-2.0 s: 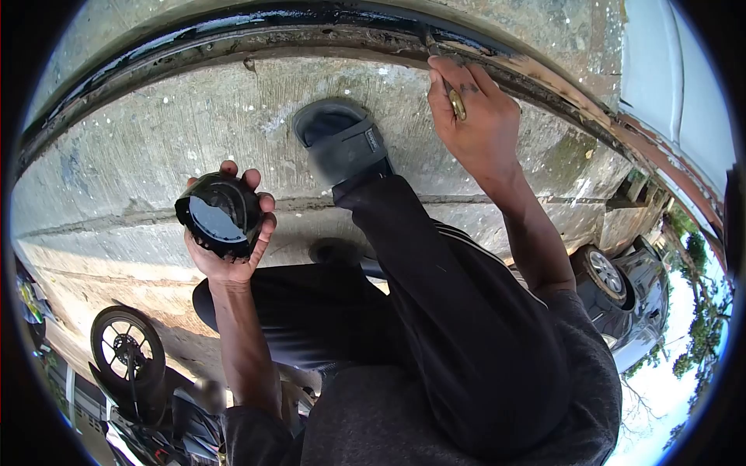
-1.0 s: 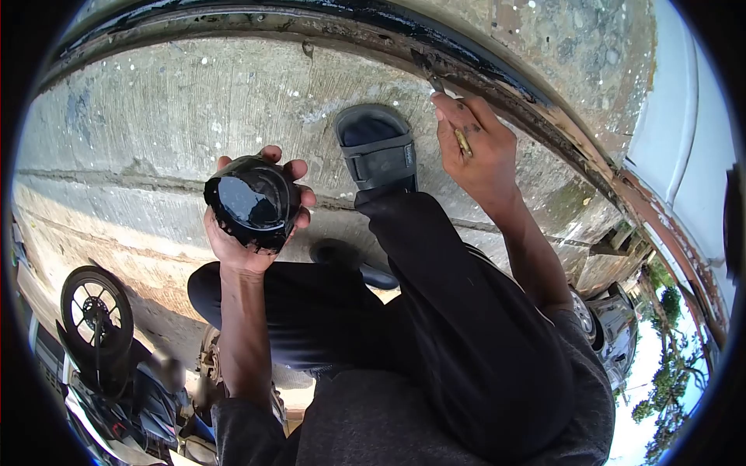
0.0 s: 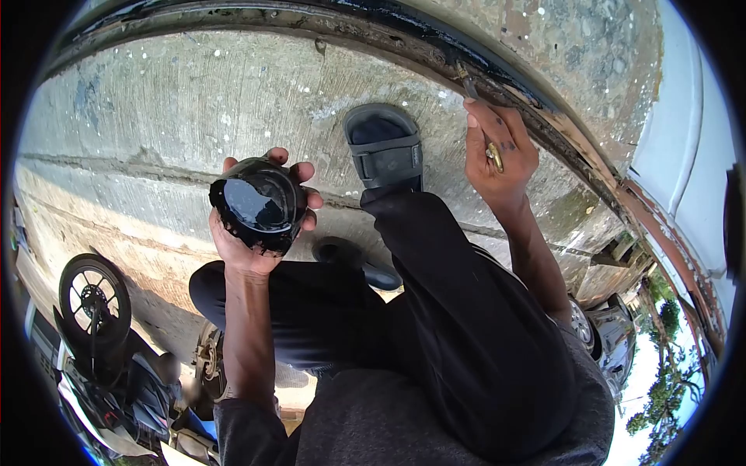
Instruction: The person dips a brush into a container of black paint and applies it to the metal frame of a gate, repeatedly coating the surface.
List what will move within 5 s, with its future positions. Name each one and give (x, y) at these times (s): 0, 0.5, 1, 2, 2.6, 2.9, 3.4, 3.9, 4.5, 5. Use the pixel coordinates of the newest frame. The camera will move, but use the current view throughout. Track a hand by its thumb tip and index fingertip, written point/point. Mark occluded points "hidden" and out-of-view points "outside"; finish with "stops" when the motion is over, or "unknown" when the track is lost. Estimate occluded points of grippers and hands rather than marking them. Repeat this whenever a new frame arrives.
black paint container: (258, 205) (257, 192) (259, 172) (252, 152) (246, 167) (279, 176) (387, 167) (414, 132) (306, 246) (304, 254)
paintbrush with gold-tipped handle: (479, 116) (543, 59) outside outside outside (648, 162) (544, 195) (490, 110) (458, 129) (428, 114)
left hand: (223, 165)/(280, 150) (221, 151)/(278, 136) (226, 131)/(280, 117) (221, 116)/(275, 97) (211, 125)/(270, 106) (241, 134)/(317, 115) (366, 130)/(434, 112) (390, 100)/(454, 72) (284, 234)/(325, 201) (279, 244)/(314, 221)
right hand: (473, 121)/(469, 107) (555, 50)/(547, 42) outside outside outside (666, 174)/(656, 156) (545, 205)/(544, 187) (480, 148)/(485, 136) (455, 147)/(453, 138) (420, 137)/(418, 124)

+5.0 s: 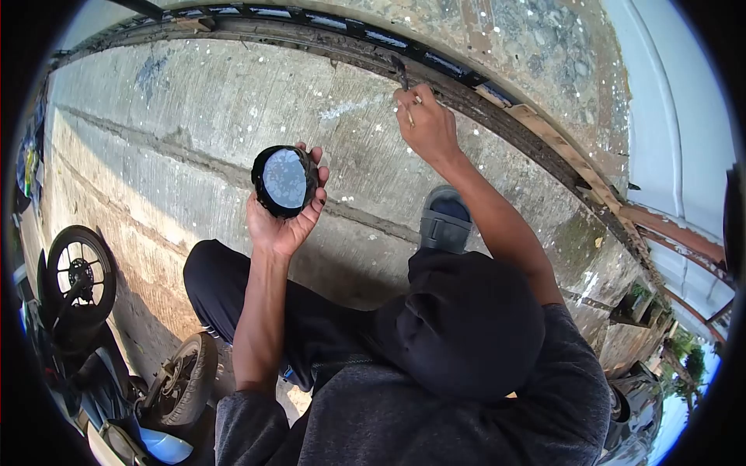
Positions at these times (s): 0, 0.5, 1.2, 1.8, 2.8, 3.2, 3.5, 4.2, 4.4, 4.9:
black paint container: (286, 181) (263, 189) (272, 183) (316, 172) (415, 140) (423, 135) (445, 135) (467, 145) (469, 132) (441, 129)
paintbrush with gold-tipped handle: (404, 89) (374, 75) (395, 81) (455, 98) (496, 125) (517, 136) (587, 174) (535, 158) (529, 177) (531, 125)
left hand: (267, 164)/(301, 144) (246, 174)/(277, 150) (257, 167)/(288, 145) (300, 151)/(337, 138) (408, 122)/(439, 119) (415, 114)/(446, 114) (432, 114)/(468, 116) (444, 120)/(474, 126) (451, 114)/(480, 115) (423, 113)/(456, 112)
right hand: (400, 109)/(398, 98) (376, 94)/(369, 83) (400, 103)/(394, 91) (453, 124)/(450, 111) (497, 137)/(494, 129) (512, 146)/(514, 136) (583, 177)/(585, 167) (530, 160)/(534, 153) (525, 189)/(534, 172) (527, 126)/(529, 116)

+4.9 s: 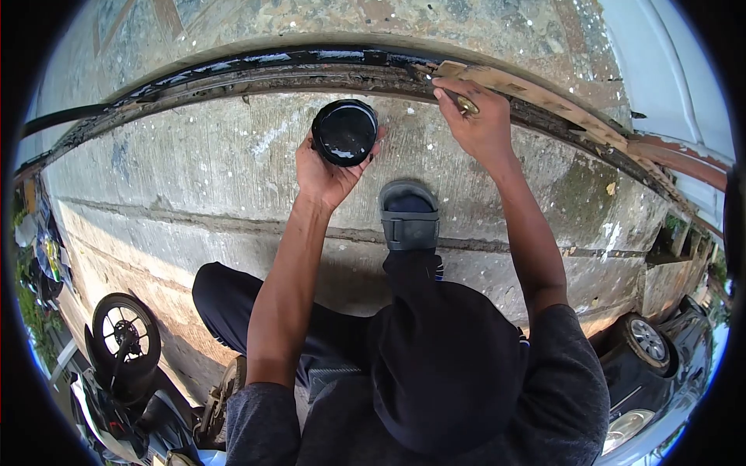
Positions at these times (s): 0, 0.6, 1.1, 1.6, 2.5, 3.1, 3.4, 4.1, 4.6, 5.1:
black paint container: (345, 133) (309, 164) (309, 166) (308, 166) (308, 161) (274, 197) (271, 194) (275, 202) stops
paintbrush with gold-tipped handle: (445, 89) (430, 67) (420, 57) (413, 48) (440, 29) (448, 105) (460, 110) (460, 33) (484, 31) (511, 62)
left hand: (320, 124)/(356, 108) (288, 156)/(322, 138) (288, 153)/(323, 137) (291, 150)/(325, 135) (291, 147)/(323, 129) (261, 181)/(287, 158) (255, 178)/(284, 158) (258, 187)/(288, 164) unknown
right hand: (440, 91)/(439, 78) (437, 72)/(433, 61) (426, 60)/(425, 50) (410, 49)/(411, 44) (438, 34)/(436, 30) (438, 111)/(435, 96) (455, 116)/(455, 100) (469, 32)/(467, 27) (497, 22)/(496, 25) (522, 52)/(516, 51)

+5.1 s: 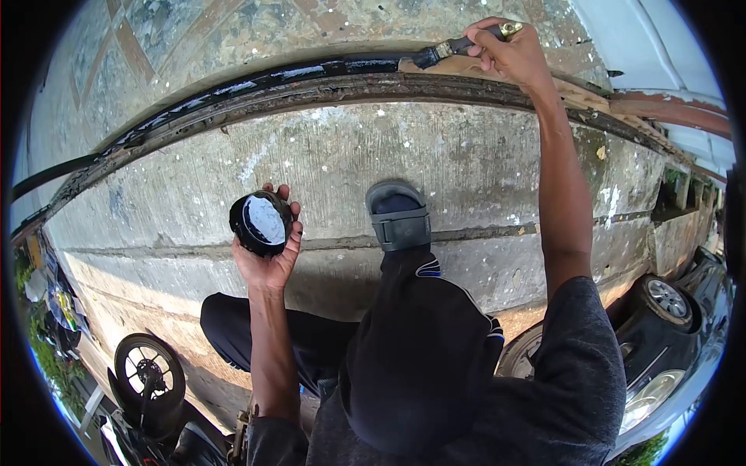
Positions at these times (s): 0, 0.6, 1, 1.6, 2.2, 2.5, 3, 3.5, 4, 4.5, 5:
black paint container: (261, 224) (266, 220) (267, 222) (257, 244) (254, 228) (270, 172) (275, 78) (283, 76) (266, 114) (248, 127) (209, 115)
paintbrush with gold-tipped handle: (464, 44) (488, 48) (452, 26) (372, 33) (408, 20) (431, 16) (467, 14) (447, 5) (376, 8) (365, 2) outside
left hand: (242, 211)/(267, 185) (253, 209)/(272, 183) (248, 211)/(274, 186) (235, 237)/(257, 210) (230, 220)/(260, 191) (242, 156)/(281, 131) (252, 76)/(289, 48) (256, 79)/(294, 53) (240, 112)/(277, 84) (221, 129)/(258, 91) (192, 115)/(224, 78)
right hand: (472, 32)/(467, 32) (498, 41)/(490, 36) (452, 19)/(451, 20) (366, 32)/(378, 23) (412, 10)/(416, 14) (434, 12)/(433, 15) (455, 21)/(449, 14) (442, 11)/(433, 6) (374, 14)/(364, 9) (355, 7)/(353, 11) outside/(335, 3)

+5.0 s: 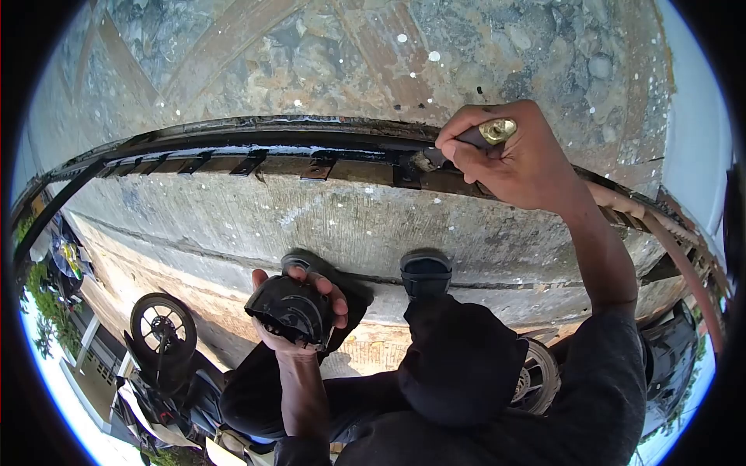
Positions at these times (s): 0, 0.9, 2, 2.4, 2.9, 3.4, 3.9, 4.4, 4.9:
black paint container: (289, 312) (285, 292) (295, 294) (282, 307) (252, 308) (262, 311) stops
paintbrush with gold-tipped handle: (457, 147) (466, 159) (466, 168) (453, 160) (359, 143) (350, 148) (338, 151) (326, 150) (315, 151)
left hand: (252, 273)/(293, 265) (250, 256)/(293, 249) (263, 254)/(308, 252) (248, 265)/(290, 269) (229, 264)/(251, 270) (236, 271)/(262, 277) (236, 274)/(262, 279) (242, 271)/(269, 277) (239, 274)/(266, 282)
right hand: (451, 148)/(440, 148) (476, 143)/(469, 149) (464, 177)/(452, 169) (458, 171)/(448, 164) (365, 152)/(352, 144) (356, 159)/(344, 154) (342, 162)/(334, 156) (334, 160)/(327, 157) (308, 165)/(300, 161)

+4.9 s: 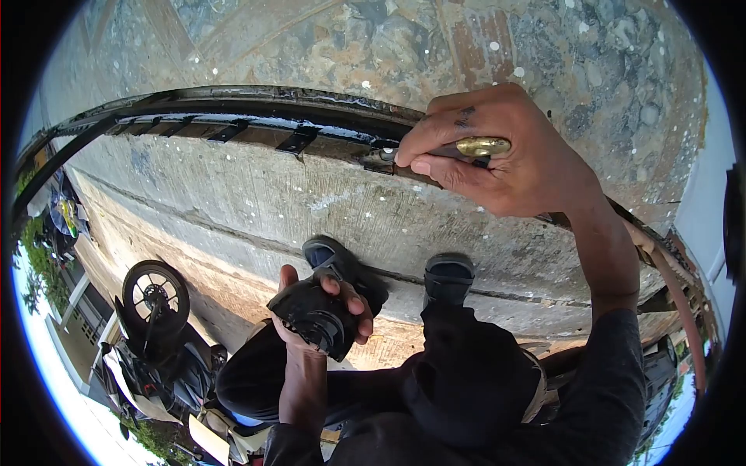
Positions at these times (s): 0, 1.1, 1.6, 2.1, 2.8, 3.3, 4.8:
black paint container: (312, 317) (319, 316) (315, 318) (315, 322) (323, 327) (326, 330) (324, 344)
paintbrush with gold-tipped handle: (431, 150) (456, 154) (435, 140) (436, 121) (330, 122) (346, 101) (222, 114)
left hand: (279, 266)/(323, 283) (285, 264)/(331, 281) (285, 269)/(328, 288) (282, 269)/(326, 289) (289, 275)/(335, 297) (290, 277)/(339, 299) (292, 291)/(333, 315)
right hand: (422, 164)/(409, 156) (453, 155)/(440, 152) (435, 147)/(426, 142) (417, 125)/(415, 124) (320, 139)/(313, 134) (336, 110)/(330, 106) (228, 127)/(225, 125)

